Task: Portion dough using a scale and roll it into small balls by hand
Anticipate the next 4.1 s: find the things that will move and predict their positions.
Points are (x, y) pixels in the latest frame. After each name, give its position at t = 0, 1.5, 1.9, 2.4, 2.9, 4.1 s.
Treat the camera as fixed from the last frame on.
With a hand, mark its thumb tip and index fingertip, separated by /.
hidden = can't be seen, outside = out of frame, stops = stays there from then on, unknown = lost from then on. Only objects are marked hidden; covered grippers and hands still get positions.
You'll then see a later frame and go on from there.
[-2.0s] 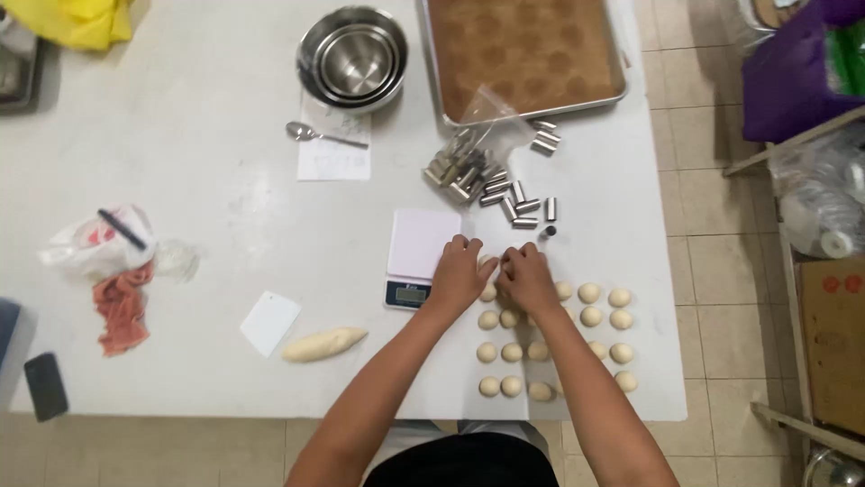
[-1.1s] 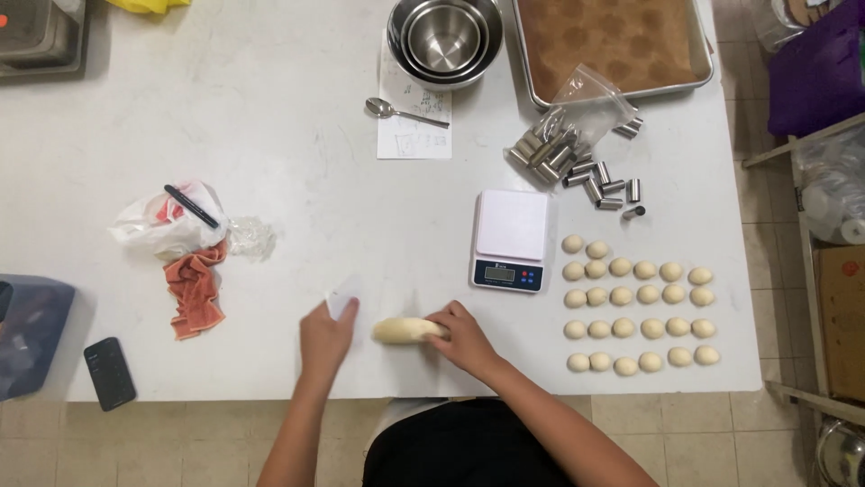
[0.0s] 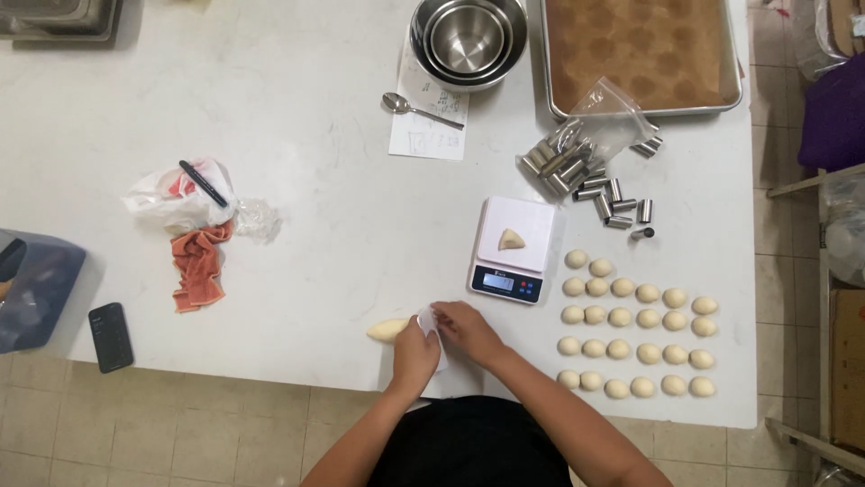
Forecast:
small dough ball: (511, 239) (511, 239) (511, 239) (511, 239) (511, 239) (476, 348)
left hand: (431, 330)/(424, 323) (429, 332)/(428, 329) (428, 322)/(428, 313) (424, 325)/(419, 318) (427, 320)/(422, 311) (500, 351)/(502, 343)
right hand: (439, 328)/(432, 307) (449, 322)/(440, 315) (448, 325)/(443, 323) (469, 273)/(463, 261) (442, 336)/(438, 328) (551, 291)/(490, 263)

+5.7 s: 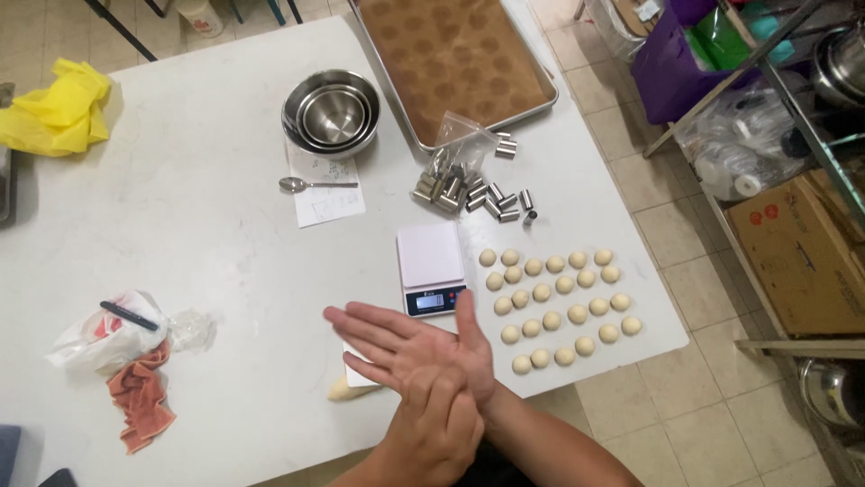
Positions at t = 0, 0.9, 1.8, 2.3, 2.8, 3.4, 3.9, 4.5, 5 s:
small dough ball: hidden hidden hidden hidden hidden (468, 360) (536, 250) (530, 243) (549, 230)
left hand: (460, 399)/(454, 394) (454, 405)/(443, 413) (460, 417)/(453, 405) (464, 414)/(461, 410) (474, 412)/(465, 412) (505, 364)/(487, 318) (543, 256)/(539, 241) (492, 257)/(498, 246) (523, 244)/(517, 234)
right hand: (463, 293)/(345, 316) (465, 299)/(342, 324) (473, 310)/(347, 328) (470, 305)/(348, 327) (471, 318)/(346, 340) (513, 280)/(407, 296) (564, 258)/(561, 253) (533, 247)/(528, 233) (551, 240)/(555, 218)

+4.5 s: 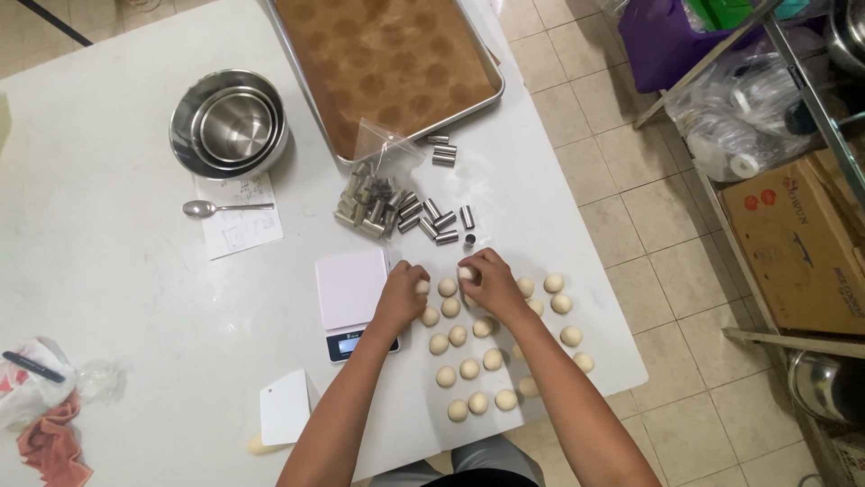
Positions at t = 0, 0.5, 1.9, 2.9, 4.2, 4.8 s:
white plastic dough scraper: (285, 407) (285, 407) (285, 407) (268, 410) (235, 435) (280, 448)
log of dough: (261, 445) (261, 445) (261, 445) (261, 445) (224, 443) (240, 453)
left hand: (419, 295)/(427, 281) (451, 283)/(445, 269) (482, 407)/(500, 386) (258, 417)/(236, 417) (217, 452)/(226, 441) (268, 469)/(270, 453)
right hand: (464, 284)/(460, 267) (472, 290)/(476, 263) (510, 311)/(437, 314) (307, 425)/(297, 408) (255, 464)/(249, 439) (295, 446)/(294, 442)

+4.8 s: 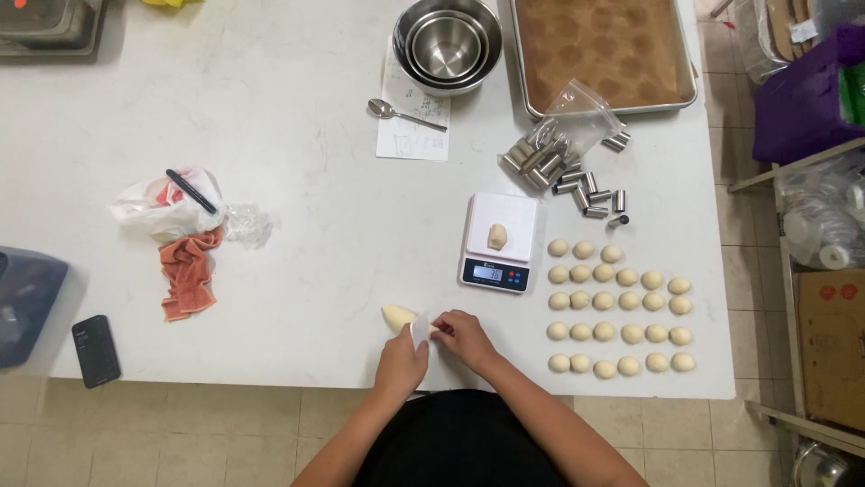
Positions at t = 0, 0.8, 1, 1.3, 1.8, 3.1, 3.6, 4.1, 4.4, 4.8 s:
white plastic dough scraper: (419, 330) (505, 230) (512, 235) (417, 265) (407, 323) (385, 277) stops
log of dough: (401, 318) (438, 324) (438, 324) (438, 324) (408, 319) (398, 321) stops
small dough ball: (497, 237) (517, 236) (523, 243) (501, 232) (501, 232) hidden hidden hidden hidden hidden
left hand: (423, 339)/(418, 329) (501, 250)/(505, 242) (507, 245)/(504, 234) (434, 270)/(418, 255) (412, 329)/(405, 325) (527, 376)/(527, 359) (538, 403)/(540, 390) (560, 435)/(551, 419) (564, 438)/(557, 411) (567, 415)/(557, 407)
right hand: (433, 333)/(433, 329) (513, 245)/(525, 233) (510, 251)/(524, 242) (454, 324)/(453, 314) (439, 334)/(437, 326) (584, 297)/(478, 275) (629, 312)/(499, 285) (599, 318)/(460, 304) (597, 329)/(453, 311) (634, 328)/(493, 305)

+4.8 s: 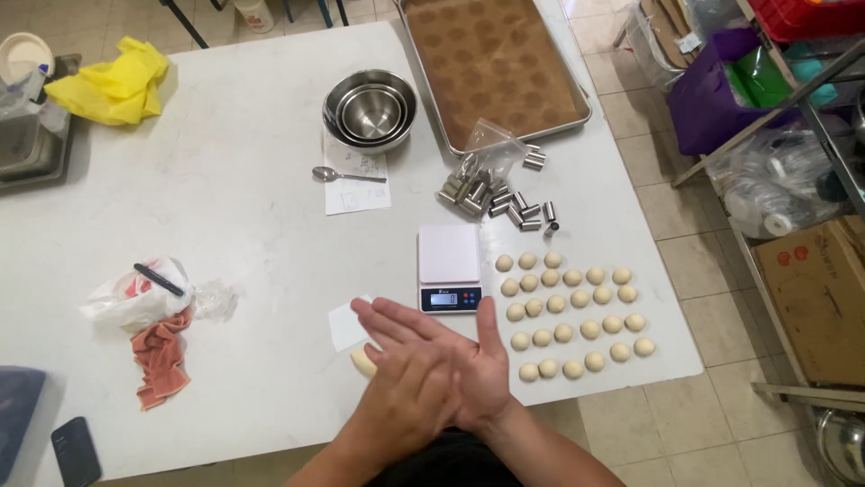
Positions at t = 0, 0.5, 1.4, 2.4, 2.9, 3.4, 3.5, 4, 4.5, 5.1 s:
white plastic dough scraper: (347, 325) (347, 325) (347, 325) (347, 325) (356, 323) (386, 360) (387, 353) (378, 366) (360, 385) (371, 370)
small dough ball: hidden hidden (589, 257) (572, 251) stops
left hand: (460, 389)/(457, 386) (528, 394)/(523, 378) (597, 259)/(601, 246) (489, 283)/(485, 278) (359, 325)/(344, 319) (378, 369)/(378, 368) (380, 367)/(378, 364) (382, 380)/(382, 371) (370, 388)/(367, 382) (377, 364)/(372, 359)
right hand: (486, 297)/(373, 303) (533, 283)/(417, 288) (626, 259)/(621, 253) (571, 255)/(577, 230) (397, 372)/(398, 354) (389, 374)/(392, 362) (391, 374)/(392, 360) (399, 377)/(391, 376) (433, 281)/(428, 262) (405, 383)/(402, 375)

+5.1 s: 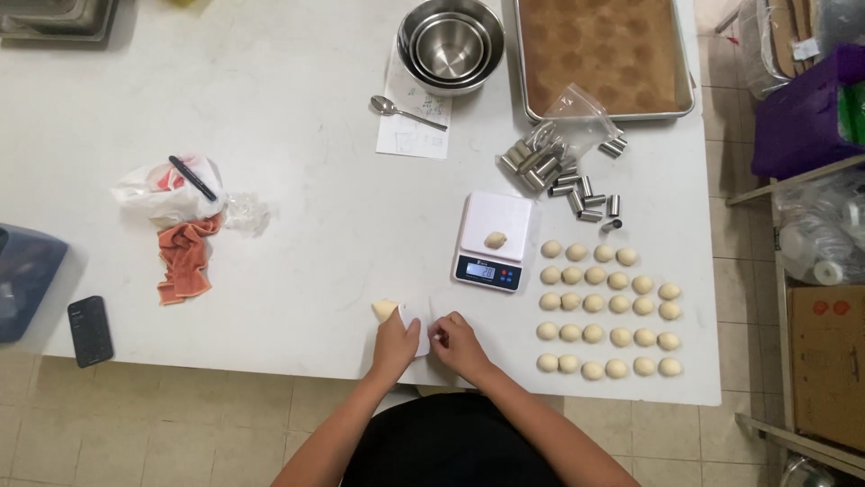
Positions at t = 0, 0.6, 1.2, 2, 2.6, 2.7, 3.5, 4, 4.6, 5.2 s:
white plastic dough scraper: (416, 331) (424, 325) (415, 329) (436, 281) stops
log of dough: (387, 311) (387, 311) (387, 311) (387, 311) (419, 328) (399, 324) stops
small dough ball: (495, 239) (495, 239) (495, 239) (495, 239) (423, 290) (441, 328) hidden hidden hidden hidden
left hand: (415, 322)/(408, 315) (427, 342)/(422, 335) (419, 339)/(411, 332) (476, 269)/(473, 254) (424, 292)/(427, 283) (442, 328)/(443, 318) (531, 409)/(524, 396) (526, 388)/(535, 365) (572, 429)/(577, 396) (587, 416)/(604, 413)
right hand: (433, 345)/(433, 336) (438, 328)/(436, 320) (440, 322)/(431, 311) (512, 272)/(506, 265) (428, 332)/(423, 315) (460, 283)/(416, 282) (582, 308)/(447, 282) (584, 326)/(445, 300) (628, 327)/(472, 298) (660, 331)/(508, 295)

